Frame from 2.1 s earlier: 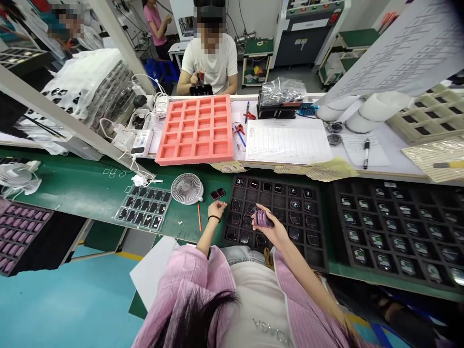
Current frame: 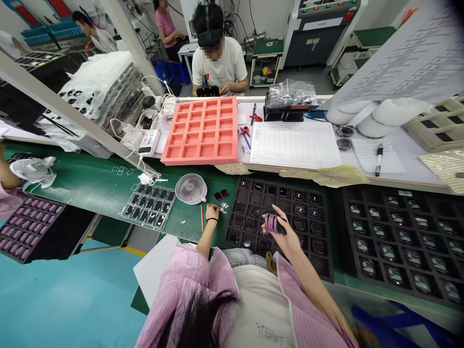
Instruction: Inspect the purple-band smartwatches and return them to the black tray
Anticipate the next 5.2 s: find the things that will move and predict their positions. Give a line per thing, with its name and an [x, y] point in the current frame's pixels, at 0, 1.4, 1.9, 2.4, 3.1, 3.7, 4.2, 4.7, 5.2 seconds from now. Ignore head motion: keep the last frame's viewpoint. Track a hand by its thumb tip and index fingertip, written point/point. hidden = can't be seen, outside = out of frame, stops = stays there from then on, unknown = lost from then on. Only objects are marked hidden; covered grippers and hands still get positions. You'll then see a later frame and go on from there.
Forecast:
stack of purple smartwatches: [275, 223] [280, 215] [270, 217] [272, 217] [273, 217] [275, 218] [278, 219] [275, 222] [279, 230]
left hand: [218, 208]/[219, 208] [269, 216]/[276, 209] [222, 206]/[223, 204] [221, 205]/[222, 206] [267, 210]/[268, 207] [272, 224]/[274, 213] [241, 206]/[243, 204] [267, 211]/[261, 209] [282, 227]/[276, 226]
right hand: [278, 216]/[273, 206] [282, 211]/[286, 197] [273, 211]/[273, 200] [276, 210]/[275, 199] [278, 212]/[277, 199] [278, 212]/[278, 199] [282, 212]/[284, 201] [277, 211]/[266, 210] [277, 213]/[269, 220]

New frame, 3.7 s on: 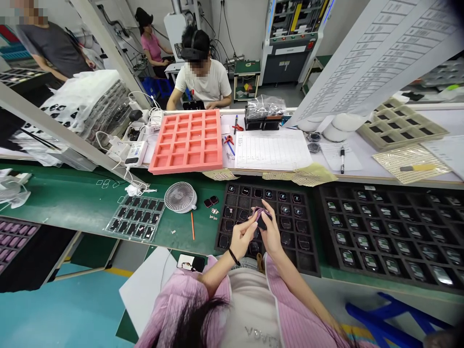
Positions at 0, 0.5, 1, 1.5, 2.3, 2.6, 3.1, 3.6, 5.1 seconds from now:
stack of purple smartwatches: [260, 217] [263, 219] [260, 221] [263, 227] [256, 242] [257, 244] [264, 226] [268, 229] [274, 235]
left hand: [257, 223]/[259, 213] [231, 211]/[232, 209] [253, 212]/[248, 211] [264, 223]/[260, 224] [258, 243]/[254, 225] [259, 241]/[257, 224] [260, 234]/[269, 222] [274, 243]/[279, 220] [252, 233]/[258, 224]
right hand: [262, 212]/[262, 200] [266, 211]/[268, 202] [261, 211]/[252, 211] [261, 212]/[253, 219] [254, 227]/[248, 238] [254, 228]/[250, 238] [257, 225]/[263, 207] [270, 227]/[265, 223] [269, 232]/[266, 225]

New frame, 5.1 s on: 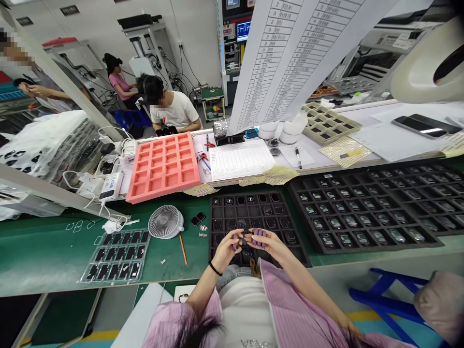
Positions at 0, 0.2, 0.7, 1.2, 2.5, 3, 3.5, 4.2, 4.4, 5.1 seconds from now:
stack of purple smartwatches: [258, 238] [257, 237] [255, 237] [258, 239] [273, 245] [279, 246] [276, 243] [242, 210] [238, 210] [243, 211]
single purple smartwatch: [236, 241] [236, 242] [240, 241] [238, 243] hidden hidden [166, 156] [221, 213] stops
right hand: [253, 236]/[250, 231] [251, 236]/[249, 230] [247, 240]/[243, 233] [251, 236]/[247, 231] [267, 244]/[264, 234] [270, 243]/[268, 235] [268, 239]/[266, 231] [239, 206]/[235, 205] [236, 206]/[234, 207] [239, 206]/[239, 209]

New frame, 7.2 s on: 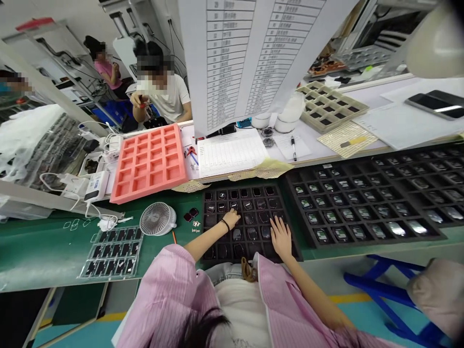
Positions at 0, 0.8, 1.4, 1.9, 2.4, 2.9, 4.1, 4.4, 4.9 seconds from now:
stack of purple smartwatches: hidden [249, 216] [249, 221] [250, 220] [246, 213] [252, 216] [241, 233] [238, 234] [235, 231]
left hand: [235, 222]/[240, 221] [253, 223]/[255, 216] [250, 212]/[253, 215] [251, 209]/[256, 211] [252, 208]/[252, 207] [256, 222]/[256, 217] [196, 230]/[197, 226] stops
right hand: [272, 229]/[270, 218] [273, 227]/[269, 218] [257, 220]/[251, 214] [253, 225]/[253, 209] [265, 220]/[264, 208] [267, 228]/[264, 222] [241, 223]/[233, 223] [238, 223]/[230, 224] [236, 221]/[227, 221]

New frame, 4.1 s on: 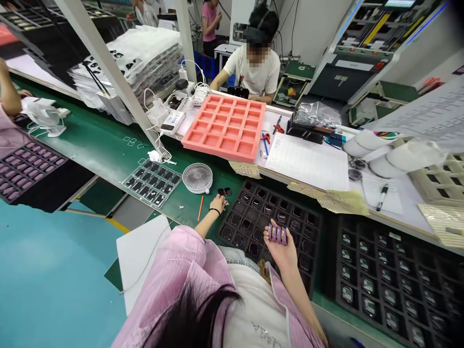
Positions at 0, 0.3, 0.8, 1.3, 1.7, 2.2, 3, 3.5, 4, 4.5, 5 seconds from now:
stack of purple smartwatches: [278, 234] [275, 233] [275, 229] [278, 222] [280, 220] [280, 225] [265, 229] [273, 225] [278, 219] [283, 217] [279, 219]
left hand: [223, 204]/[226, 201] [224, 203]/[226, 203] [224, 203]/[226, 201] [254, 207]/[255, 204] [274, 212]/[269, 214] [279, 219]/[269, 219] [265, 220]/[261, 226] [225, 197]/[224, 199] [268, 211]/[267, 208] [279, 213]/[278, 211] [276, 214]/[277, 209]
right hand: [284, 227]/[273, 222] [281, 225]/[271, 220] [282, 222]/[272, 217] [287, 217]/[278, 210] [288, 217]/[285, 208] [284, 220]/[284, 209] [275, 222]/[265, 210] [280, 218]/[275, 209] [287, 213]/[281, 204] [290, 215]/[289, 206] [287, 215]/[285, 205]

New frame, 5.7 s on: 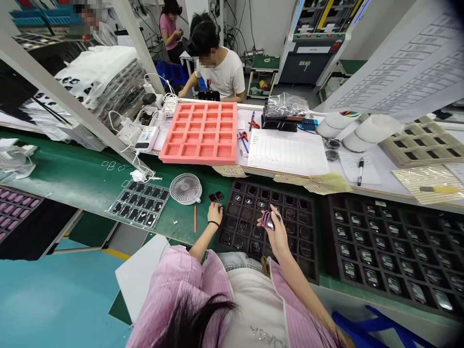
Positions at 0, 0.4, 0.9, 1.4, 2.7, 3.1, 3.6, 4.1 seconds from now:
stack of purple smartwatches: [268, 220] [267, 218] [273, 212] [275, 210] [266, 215] [271, 215] [275, 214] [281, 216]
left hand: [226, 202]/[224, 198] [225, 202]/[224, 202] [267, 205]/[268, 202] [268, 207]/[273, 207] [250, 200]/[254, 197] [272, 209]/[271, 208] [274, 210]/[275, 209] [278, 220]/[282, 213]
right hand: [271, 213]/[270, 205] [272, 211]/[268, 203] [281, 206]/[279, 197] [281, 208]/[281, 199] [273, 208]/[268, 202] [278, 208]/[274, 201] [280, 210]/[278, 203] [286, 213]/[286, 202]

